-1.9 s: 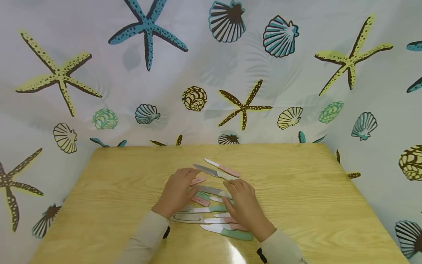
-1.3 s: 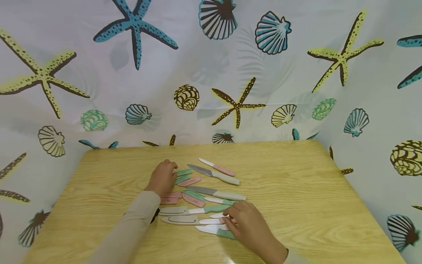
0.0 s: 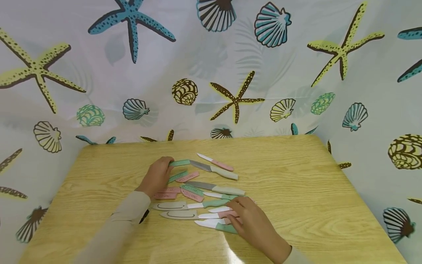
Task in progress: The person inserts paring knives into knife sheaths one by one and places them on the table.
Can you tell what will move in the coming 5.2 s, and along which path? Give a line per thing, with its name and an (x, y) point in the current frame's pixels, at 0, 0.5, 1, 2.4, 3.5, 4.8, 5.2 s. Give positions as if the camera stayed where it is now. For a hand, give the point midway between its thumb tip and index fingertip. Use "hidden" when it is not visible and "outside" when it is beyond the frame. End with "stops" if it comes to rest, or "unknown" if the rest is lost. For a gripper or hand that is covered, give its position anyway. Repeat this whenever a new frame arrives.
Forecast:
green knife sheath: (179, 164) (176, 176) (180, 199) (176, 195) (182, 199) (181, 194) (180, 193)
green-handled paring knife: (209, 204) (209, 204) (209, 204) (212, 203) (215, 199) (220, 186) (219, 188)
left hand: (177, 163) (174, 176) (177, 195) (172, 191) (179, 196) (177, 191) (177, 190)
right hand: (227, 209) (215, 197) (210, 199) (221, 201) (220, 197) (226, 185) (225, 187)

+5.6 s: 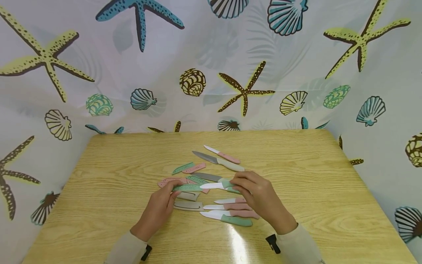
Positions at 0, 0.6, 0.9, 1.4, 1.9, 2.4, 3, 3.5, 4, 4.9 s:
green knife sheath: (187, 188) (198, 191) (199, 192) (209, 186) (252, 166) (264, 177) stops
green-handled paring knife: (227, 185) (220, 191) (221, 192) (231, 188) (266, 182) (273, 195) (271, 198) stops
left hand: (184, 184) (195, 187) (196, 188) (196, 176) (186, 168) (187, 168) (187, 167) (181, 160) (183, 168) (182, 164)
right hand: (233, 183) (225, 190) (224, 191) (233, 187) (266, 181) (273, 193) (269, 197) (269, 189) (266, 192) (258, 199)

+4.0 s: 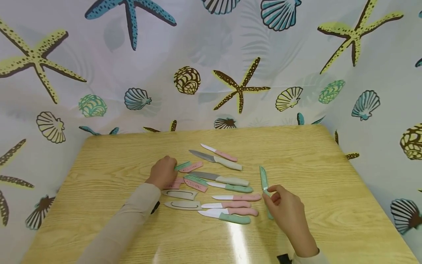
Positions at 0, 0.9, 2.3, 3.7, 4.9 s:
green knife sheath: (181, 166) (180, 163) (184, 178) stops
left hand: (179, 167) (179, 164) (182, 180) stops
right hand: (263, 190) (255, 197) (233, 185) stops

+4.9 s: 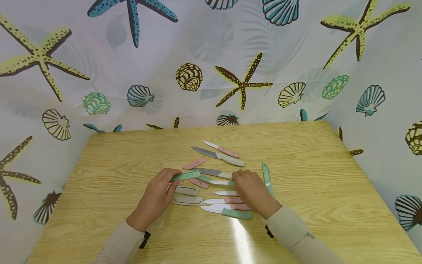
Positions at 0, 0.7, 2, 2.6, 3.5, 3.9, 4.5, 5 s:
green knife sheath: (186, 176) (186, 175) (191, 180) (202, 184) (206, 184) (229, 168) (272, 161) (275, 172)
green-handled paring knife: (231, 183) (233, 172) (232, 181) (226, 184) (229, 187) (251, 178) (286, 181) (284, 188)
left hand: (185, 176) (185, 175) (188, 176) (199, 181) (204, 181) (201, 169) (204, 170) (203, 172)
right hand: (235, 182) (234, 172) (233, 180) (227, 182) (229, 186) (249, 178) (281, 178) (282, 187)

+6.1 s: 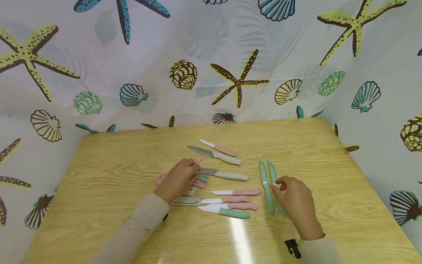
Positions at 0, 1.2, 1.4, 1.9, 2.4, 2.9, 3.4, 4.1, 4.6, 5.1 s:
green knife sheath: (201, 177) (202, 178) (201, 179) (204, 170) (206, 169) (200, 180) (195, 187) (195, 187) (187, 182) (188, 184)
green-handled paring knife: (224, 211) (224, 211) (224, 211) (224, 211) (224, 211) (224, 211) (224, 213) (224, 214) (225, 210) (229, 196)
left hand: (201, 172) (202, 175) (202, 175) (206, 167) (208, 167) (202, 177) (198, 184) (197, 184) (190, 180) (191, 181)
right hand: (271, 183) (248, 204) (247, 205) (243, 208) (239, 207) (230, 210) (231, 212) (230, 213) (233, 210) (235, 198)

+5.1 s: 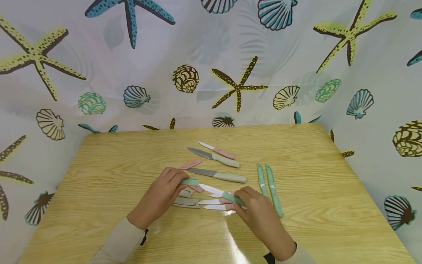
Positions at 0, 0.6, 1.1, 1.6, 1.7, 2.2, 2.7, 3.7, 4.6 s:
green knife sheath: (188, 182) (191, 185) (196, 190) (204, 194) (204, 193) (203, 196) (209, 186) (279, 168) (278, 175)
green-handled paring knife: (228, 196) (229, 195) (226, 197) (222, 199) (222, 199) (220, 202) (230, 196) (288, 189) (285, 194)
left hand: (190, 181) (193, 183) (199, 188) (207, 191) (206, 191) (205, 194) (196, 177) (168, 180) (167, 180)
right hand: (234, 198) (234, 198) (231, 199) (228, 199) (228, 199) (226, 202) (234, 198) (287, 190) (284, 192)

